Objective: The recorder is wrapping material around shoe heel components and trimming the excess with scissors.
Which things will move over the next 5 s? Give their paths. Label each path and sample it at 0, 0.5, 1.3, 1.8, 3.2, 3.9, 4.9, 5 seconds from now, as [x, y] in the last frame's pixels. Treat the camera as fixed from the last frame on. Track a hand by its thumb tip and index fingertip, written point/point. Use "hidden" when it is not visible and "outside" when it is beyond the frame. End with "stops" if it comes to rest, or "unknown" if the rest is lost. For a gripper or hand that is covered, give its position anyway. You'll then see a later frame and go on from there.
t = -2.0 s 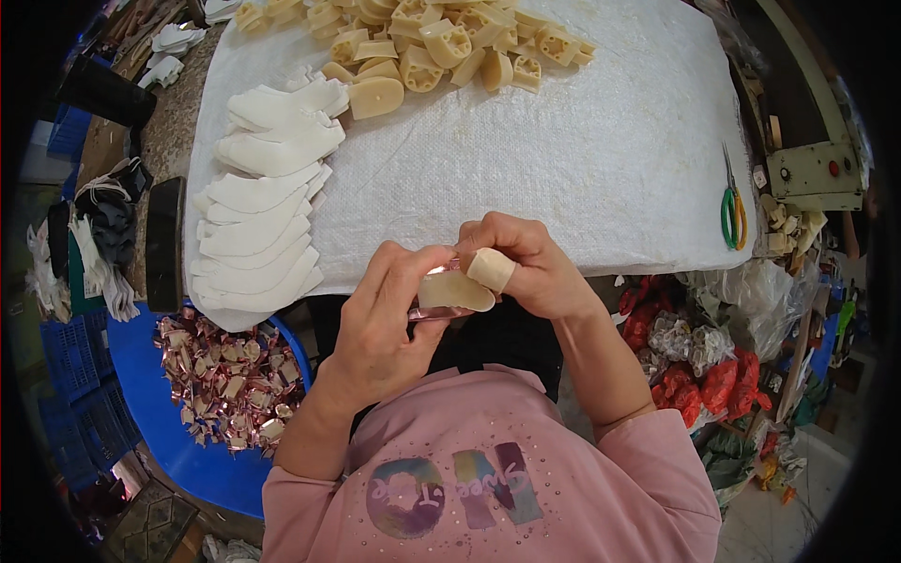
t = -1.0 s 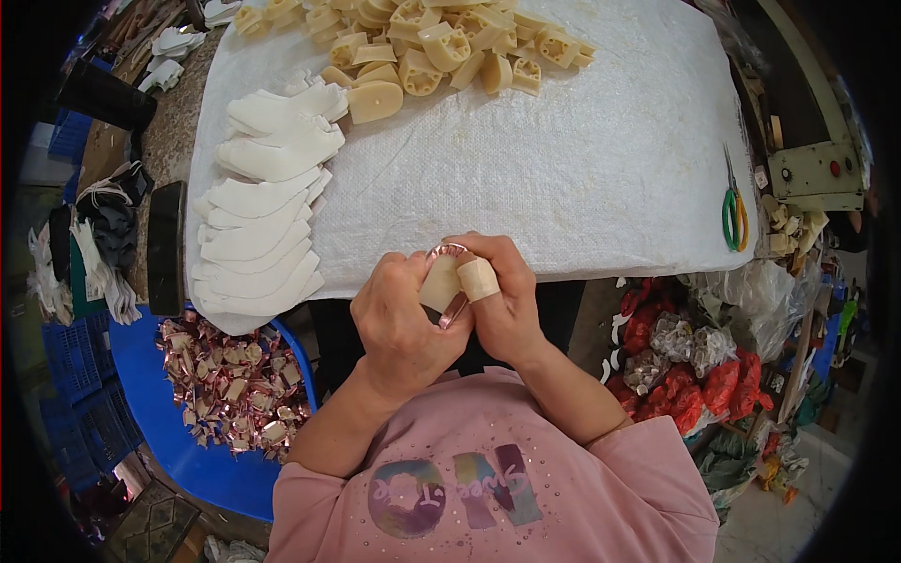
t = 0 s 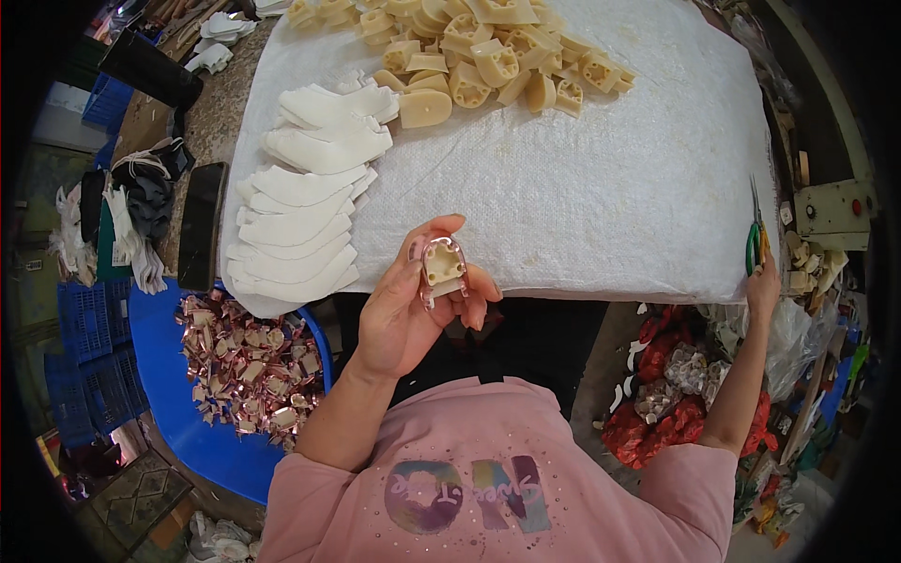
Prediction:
shoe heel wrapped in metallic pink: [443, 267] [446, 280] [428, 282] [433, 281] [409, 327] hidden hidden hidden
scissors with green and orange handles: [756, 234] [747, 245] [538, 307] [538, 304] [544, 363] [747, 243] stops
left hand: [407, 253]/[459, 219] [408, 268]/[466, 234] [414, 303]/[433, 233] [426, 301]/[433, 239] [390, 325]/[429, 300] [212, 371]/[186, 363] [296, 248]/[294, 218] [306, 243]/[306, 213]
right hand: [761, 277]/[766, 248] [750, 258]/[757, 232] [547, 349]/[563, 276] [548, 342]/[559, 272] [570, 373]/[552, 339] [647, 189]/[647, 156] [386, 154]/[364, 137] [378, 154]/[360, 139]

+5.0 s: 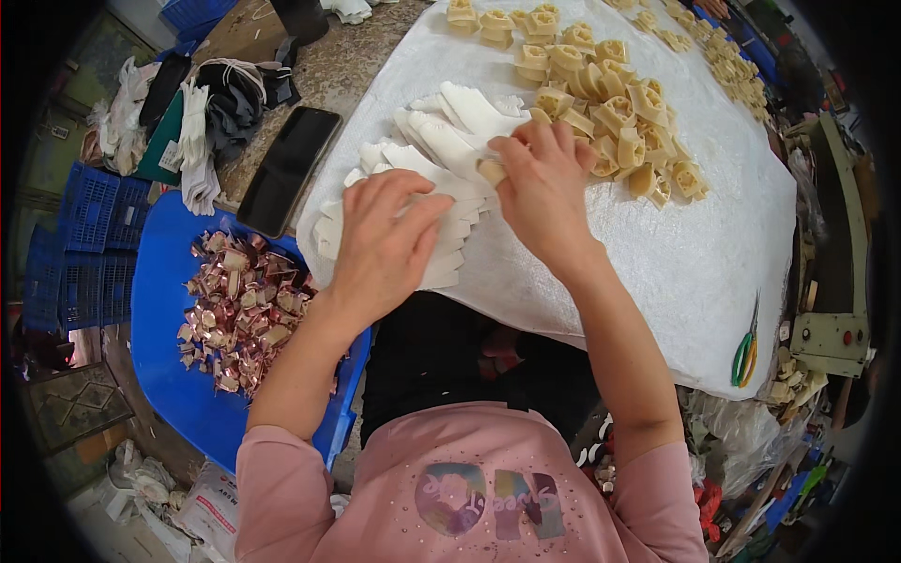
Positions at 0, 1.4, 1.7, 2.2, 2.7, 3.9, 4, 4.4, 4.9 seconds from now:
white-backed metallic pink wrapping strip: [458, 189] [583, 235] [528, 266] [526, 261] [526, 256] [552, 284] [545, 284] [551, 296] [558, 312]
beige plastic shoe heel: [660, 190] [660, 190] [660, 190] [665, 179] [611, 290] [572, 305] [566, 297] [562, 296] [568, 316]
left hand: [420, 225]/[437, 198] [494, 256]/[504, 211] [534, 276]/[548, 264] [527, 261]/[542, 264] [529, 260]/[543, 253] [533, 284]/[545, 271] [534, 287]/[542, 276] [544, 304]/[551, 282] [554, 316]/[561, 299]
right hand: [513, 174]/[503, 154] [580, 243]/[595, 215] [616, 231]/[628, 199] [668, 203]/[670, 173] [606, 299]/[628, 268] [574, 318]/[591, 305] [572, 322]/[580, 306] [563, 324]/[566, 317] [572, 334]/[574, 319]

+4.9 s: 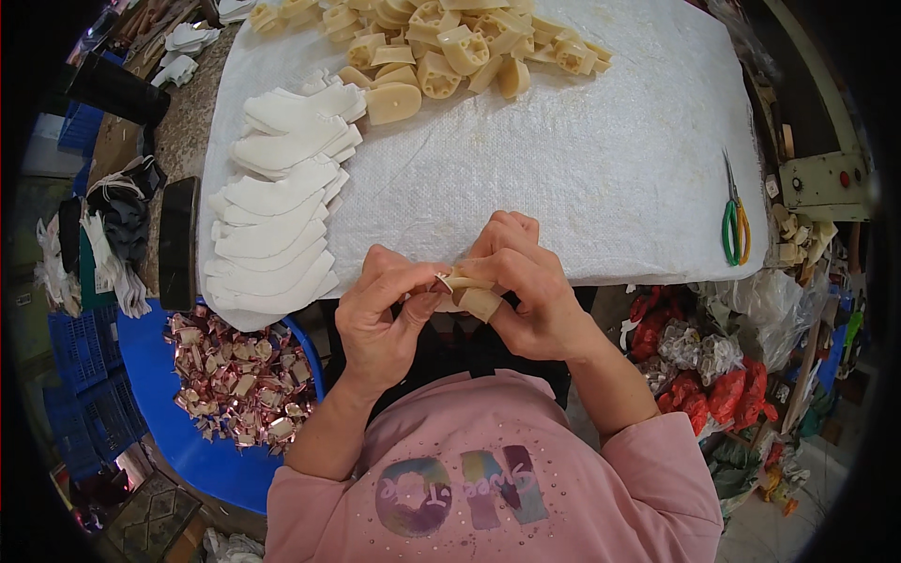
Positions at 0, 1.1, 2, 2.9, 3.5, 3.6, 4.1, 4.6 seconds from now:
white-backed metallic pink wrapping strip: [439, 284] [452, 264] [456, 287] [438, 277] [472, 285] [468, 281] [437, 275] [450, 290]
beige plastic shoe heel: [453, 284] [417, 300] [444, 300] [450, 278] [457, 276] [468, 281] [451, 293] [470, 310]
left hand: [439, 289]/[440, 268] [427, 316]/[420, 320] [435, 309]/[432, 315] [450, 283]/[442, 270] [458, 301]/[450, 290] [459, 316]/[455, 298] [447, 291]/[456, 238] [452, 321]/[455, 240]
right hand: [478, 298]/[461, 286] [483, 289]/[469, 268] [476, 291]/[461, 260] [469, 277]/[470, 258] [484, 296]/[459, 244] [477, 298]/[459, 235] [456, 311]/[449, 266] [452, 295]/[446, 300]

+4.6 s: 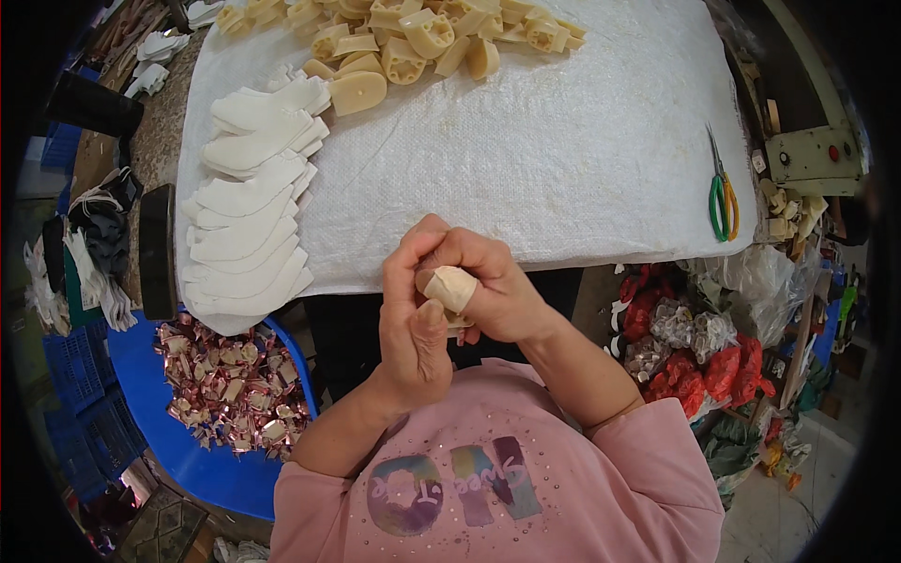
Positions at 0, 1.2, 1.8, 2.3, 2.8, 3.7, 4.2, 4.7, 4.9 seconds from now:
white-backed metallic pink wrapping strip: [425, 279] [434, 259] [431, 301] [444, 290] [429, 284] hidden hidden hidden hidden
beige plastic shoe heel: [442, 298] [436, 264] [433, 275] [436, 272] [416, 265] hidden hidden hidden hidden
white-backed metallic pink wrapping strip: hidden hidden hidden hidden hidden [249, 192] [242, 209] [341, 183] [367, 274]
left hand: [426, 311]/[428, 227] [455, 313]/[395, 213] [448, 285]/[429, 241] [455, 275]/[415, 249] [434, 262]/[397, 246] [174, 368]/[147, 365] [259, 246]/[248, 231] [315, 263]/[283, 210] [376, 261]/[376, 218]
right hand: [427, 284]/[422, 289] [439, 271]/[439, 246] [447, 239]/[442, 245] [453, 243]/[425, 238] [440, 237]/[415, 223] [319, 169]/[294, 149] [265, 193]/[244, 178] [350, 220]/[352, 185] [397, 249]/[389, 216]

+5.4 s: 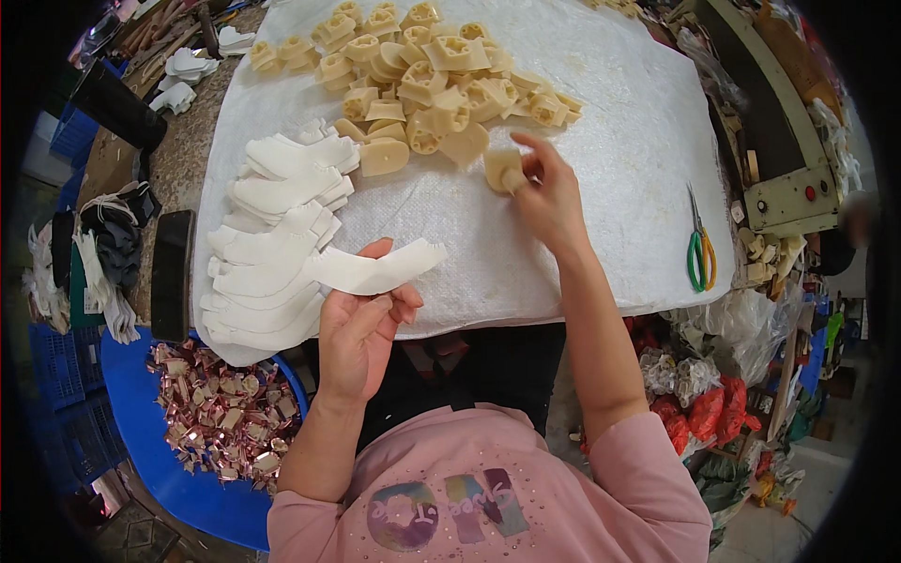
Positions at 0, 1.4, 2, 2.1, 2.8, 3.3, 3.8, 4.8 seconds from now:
white-backed metallic pink wrapping strip: [374, 272] [388, 307] [394, 306] [393, 312] [424, 322] [428, 330] [449, 300] [463, 360]
beige plastic shoe heel: [503, 169] [441, 331] [430, 312] [422, 311] [439, 321] [433, 329] [421, 330] [455, 353]
left hand: [373, 276]/[389, 241] [390, 318]/[428, 291] [372, 314]/[391, 292] [378, 316]/[390, 299] [419, 326]/[418, 303] [438, 338]/[428, 336] [415, 345]/[409, 349] [443, 360]/[436, 368]
right hand: [512, 179]/[513, 147] [452, 320]/[454, 315] [452, 316]/[446, 301] [455, 322]/[442, 303] [455, 331]/[438, 313] [447, 348]/[435, 330] [472, 322]/[462, 298] [458, 356]/[445, 319]

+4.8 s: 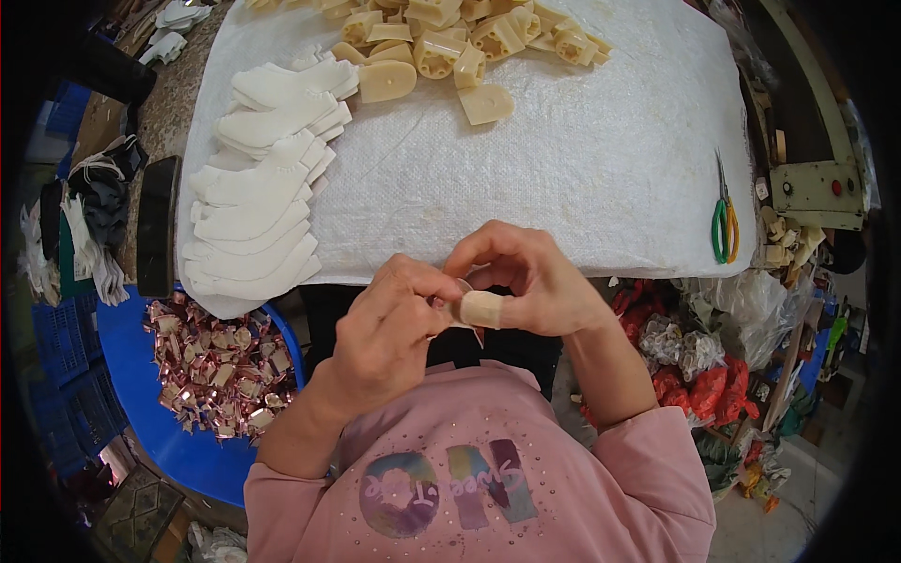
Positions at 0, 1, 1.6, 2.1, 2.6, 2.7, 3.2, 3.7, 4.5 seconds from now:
white-backed metallic pink wrapping strip: [467, 312] [439, 286] [443, 270] [442, 269] [439, 276] [426, 263] [418, 245] [444, 289] [456, 303]
beige plastic shoe heel: [459, 304] [459, 291] [467, 264] [453, 298] [445, 292] [437, 282] [429, 262] [442, 262] [444, 281]
left hand: [445, 311]/[435, 322] [459, 294]/[444, 279] [435, 306]/[430, 236] [420, 286]/[443, 215] [421, 285]/[422, 211] [417, 274]/[416, 206] [369, 274]/[398, 187] [466, 294]/[434, 227] [470, 281]/[435, 252]
right hand: [462, 308]/[448, 264] [455, 279]/[464, 267] [461, 287]/[463, 220] [461, 252]/[438, 240] [448, 291]/[412, 256] [458, 290]/[418, 245] [465, 258]/[432, 217] [467, 250]/[454, 237] [466, 251]/[436, 245]

